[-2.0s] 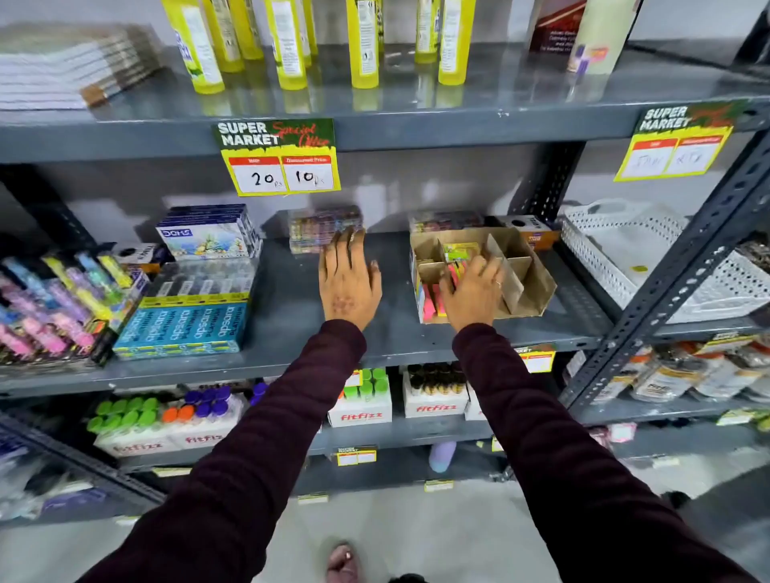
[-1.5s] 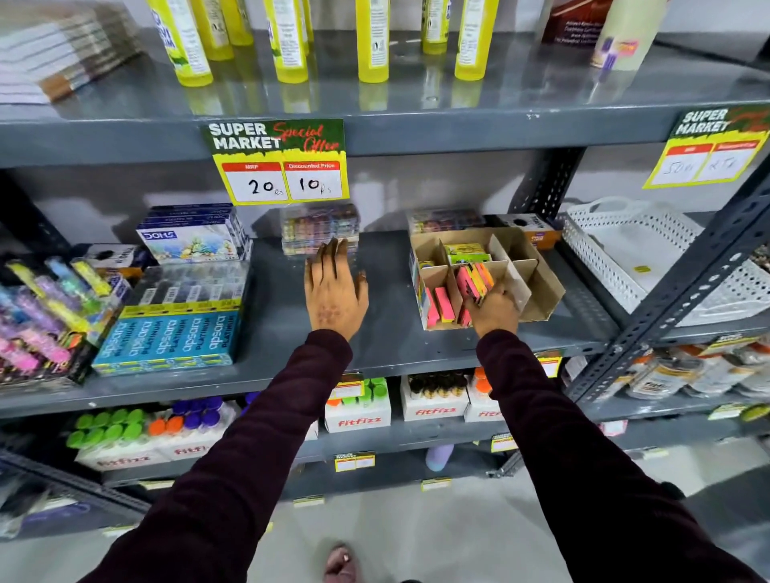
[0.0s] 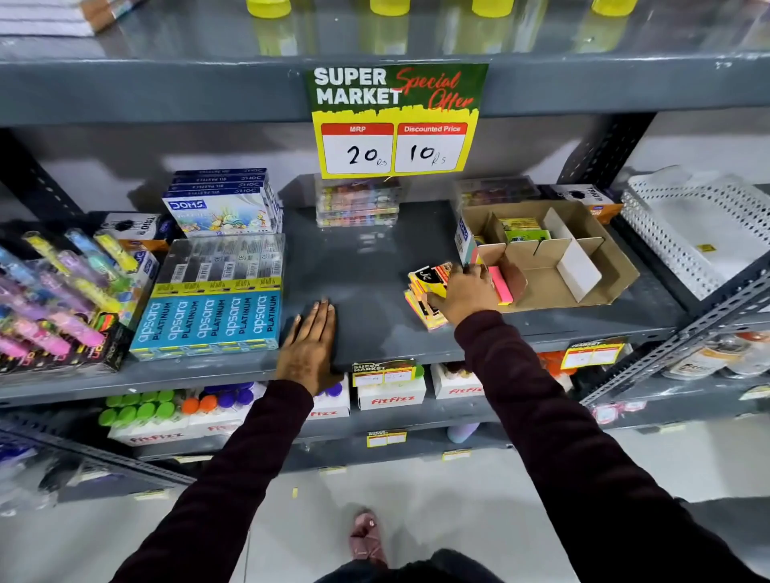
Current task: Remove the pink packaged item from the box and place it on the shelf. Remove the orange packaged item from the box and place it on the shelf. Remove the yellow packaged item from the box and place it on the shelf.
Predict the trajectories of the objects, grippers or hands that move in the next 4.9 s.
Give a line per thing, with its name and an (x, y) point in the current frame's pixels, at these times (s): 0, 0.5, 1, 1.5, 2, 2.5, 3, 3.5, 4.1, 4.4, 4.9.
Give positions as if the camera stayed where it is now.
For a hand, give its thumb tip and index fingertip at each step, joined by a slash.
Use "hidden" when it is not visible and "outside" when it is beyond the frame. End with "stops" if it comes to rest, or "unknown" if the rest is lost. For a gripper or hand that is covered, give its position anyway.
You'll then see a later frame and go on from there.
orange sticky note pack: (430, 280) (404, 259) (377, 250) stops
pink sticky note pack: hidden hidden hidden (439, 285) (412, 264) (333, 264) stops
yellow sticky note pack: hidden hidden hidden hidden (450, 292) (450, 292) (449, 290) (419, 269) (368, 309) (378, 312) (378, 312)
left hand: (341, 384)/(328, 312) (347, 366)/(327, 302) (350, 373)/(325, 309) (344, 382)/(324, 313) (348, 366)/(325, 305) (351, 368)/(325, 314) (346, 381)/(323, 312) stops
right hand: (430, 292)/(458, 268) (413, 260)/(414, 252) (401, 260)/(381, 254) (449, 299)/(438, 267) (421, 255)/(418, 243) (356, 279)/(338, 271) (443, 293)/(445, 271) (416, 279)/(415, 258) (373, 326)/(372, 301) (446, 305)/(433, 283) (438, 296)/(429, 273)

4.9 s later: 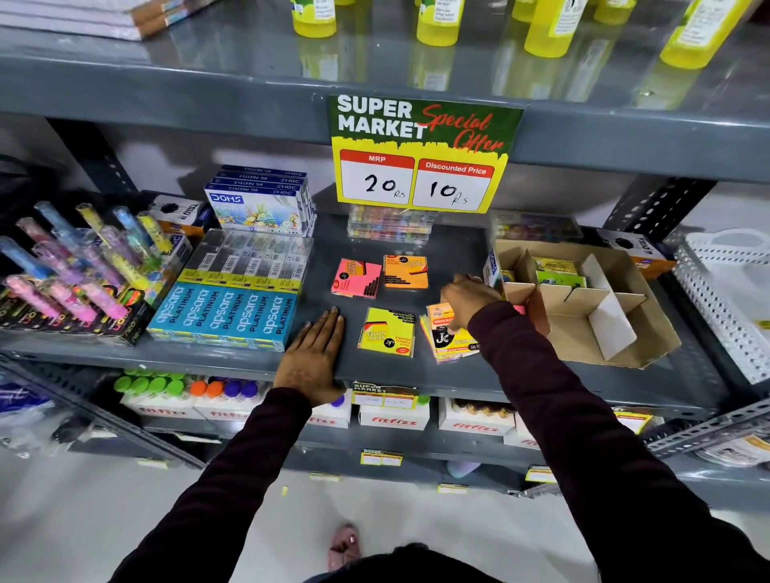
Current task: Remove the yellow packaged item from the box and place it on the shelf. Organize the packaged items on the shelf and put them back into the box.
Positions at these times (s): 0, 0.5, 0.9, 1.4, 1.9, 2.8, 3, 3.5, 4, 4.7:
orange sticky note pack: (446, 327) (399, 269) stops
yellow sticky note pack: hidden (434, 338) (434, 338) (445, 333) (424, 304) (388, 319) (390, 318) (389, 328) (380, 331) (380, 331)
pink sticky note pack: hidden hidden hidden hidden (440, 347) (440, 347) (440, 347) (440, 347) (443, 334) (400, 258)
right hand: (454, 328)/(448, 302) (422, 265)/(414, 263) (413, 282)/(408, 271) (459, 349)/(441, 308) (442, 291)/(434, 281) (388, 325)/(400, 306) (398, 299)/(409, 311) (407, 329)/(419, 324) (441, 340)/(460, 322) (413, 258)/(411, 238)

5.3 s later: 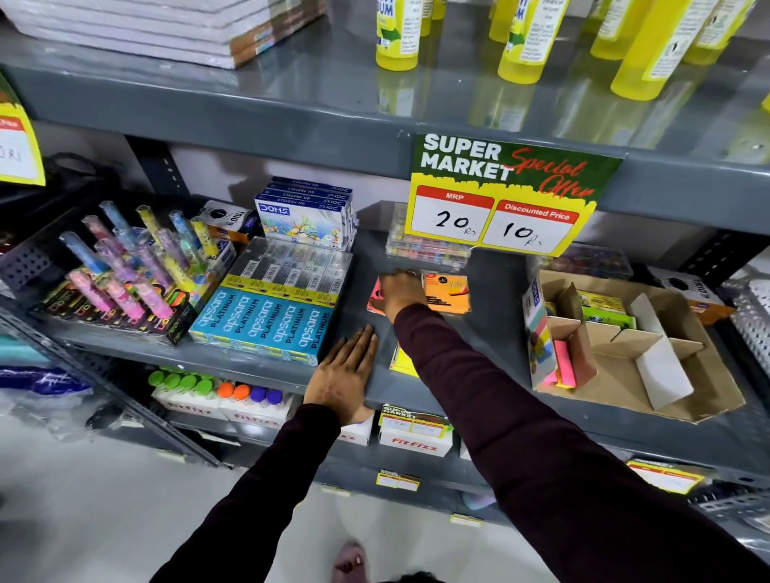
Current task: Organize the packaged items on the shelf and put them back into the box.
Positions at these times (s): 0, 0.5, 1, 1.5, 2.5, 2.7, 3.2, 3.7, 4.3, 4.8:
orange sticky note pack: (446, 292) (446, 292) (446, 292) (446, 292) (448, 295) (441, 288) (450, 289) (637, 350) (611, 360) (613, 370)
yellow sticky note pack: (403, 362) (403, 362) (425, 357) (611, 328) (613, 382) (613, 382) (613, 382) (613, 382) hidden hidden
right hand: (377, 302)/(385, 292) (391, 323)/(407, 302) (428, 383)/(446, 331) (586, 340)/(625, 365) (445, 306)/(476, 299) (424, 305)/(467, 286) (431, 306)/(479, 290) (600, 357)/(644, 366) (596, 342)/(610, 337) (395, 326)/(421, 281)

